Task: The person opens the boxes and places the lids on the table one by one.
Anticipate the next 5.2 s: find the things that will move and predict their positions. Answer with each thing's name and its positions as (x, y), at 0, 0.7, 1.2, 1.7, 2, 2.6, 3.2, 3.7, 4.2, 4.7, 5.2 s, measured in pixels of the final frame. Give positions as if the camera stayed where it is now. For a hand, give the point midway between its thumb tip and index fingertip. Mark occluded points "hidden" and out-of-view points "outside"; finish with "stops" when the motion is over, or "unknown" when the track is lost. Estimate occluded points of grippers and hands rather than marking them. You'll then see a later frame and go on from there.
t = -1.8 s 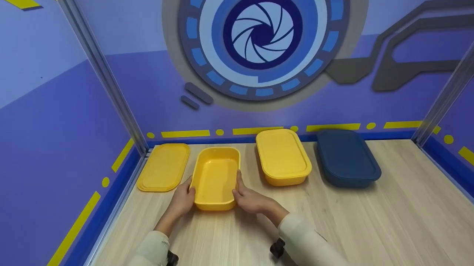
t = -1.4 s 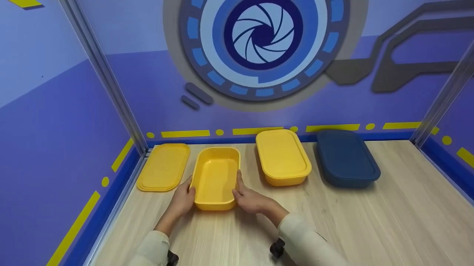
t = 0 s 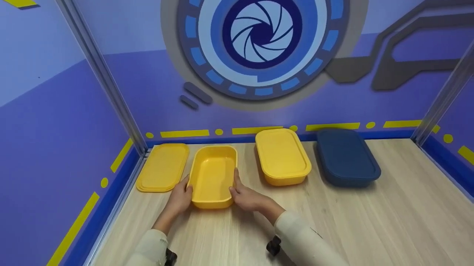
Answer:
open yellow box: (213, 177) (211, 175) (211, 175) (210, 174) (210, 174) (209, 173) (208, 172) (208, 171) stops
left hand: (194, 181) (191, 179) (192, 179) (189, 178) (189, 177) (189, 177) (188, 176) (187, 174) (186, 172) stops

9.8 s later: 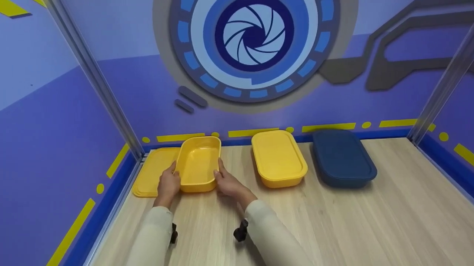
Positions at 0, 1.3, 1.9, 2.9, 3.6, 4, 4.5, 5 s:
left hand: (178, 168) (180, 168) (177, 169) (232, 181) (255, 187) (258, 189) (257, 193) (268, 202)

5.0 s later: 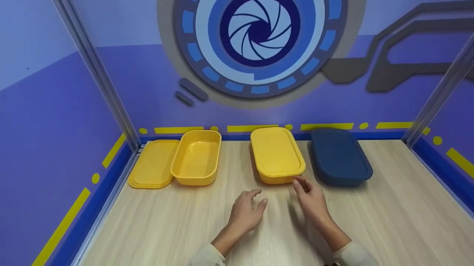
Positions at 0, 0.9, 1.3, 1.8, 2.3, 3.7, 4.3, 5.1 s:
left hand: (266, 197) (259, 168) (259, 158) (260, 157) (262, 157) (263, 158) (263, 157) (268, 161)
right hand: (296, 182) (302, 165) (304, 150) (300, 152) (299, 151) (300, 152) (300, 152) (307, 159)

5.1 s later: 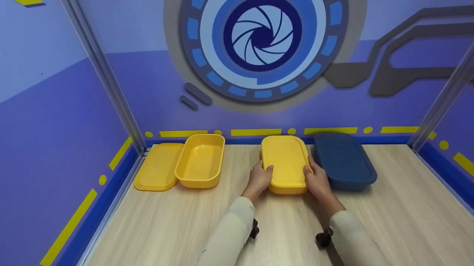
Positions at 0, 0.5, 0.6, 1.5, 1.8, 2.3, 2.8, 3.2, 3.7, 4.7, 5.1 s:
yellow box with lid: (286, 163) (292, 168) (293, 169) (305, 180) (306, 185) stops
left hand: (271, 165) (277, 169) (279, 170) (287, 181) (287, 186) (288, 189) (288, 188) (287, 187) (288, 188) (292, 189) (293, 189)
right hand: (310, 162) (316, 168) (318, 168) (330, 180) (331, 184) unknown

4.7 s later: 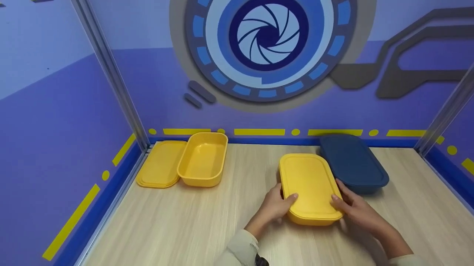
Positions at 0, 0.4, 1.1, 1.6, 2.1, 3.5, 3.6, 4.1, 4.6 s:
left hand: (295, 191) (295, 190) (295, 191) (295, 190) (296, 194) (308, 207) stops
right hand: (334, 189) (333, 200) (327, 206) (326, 209) stops

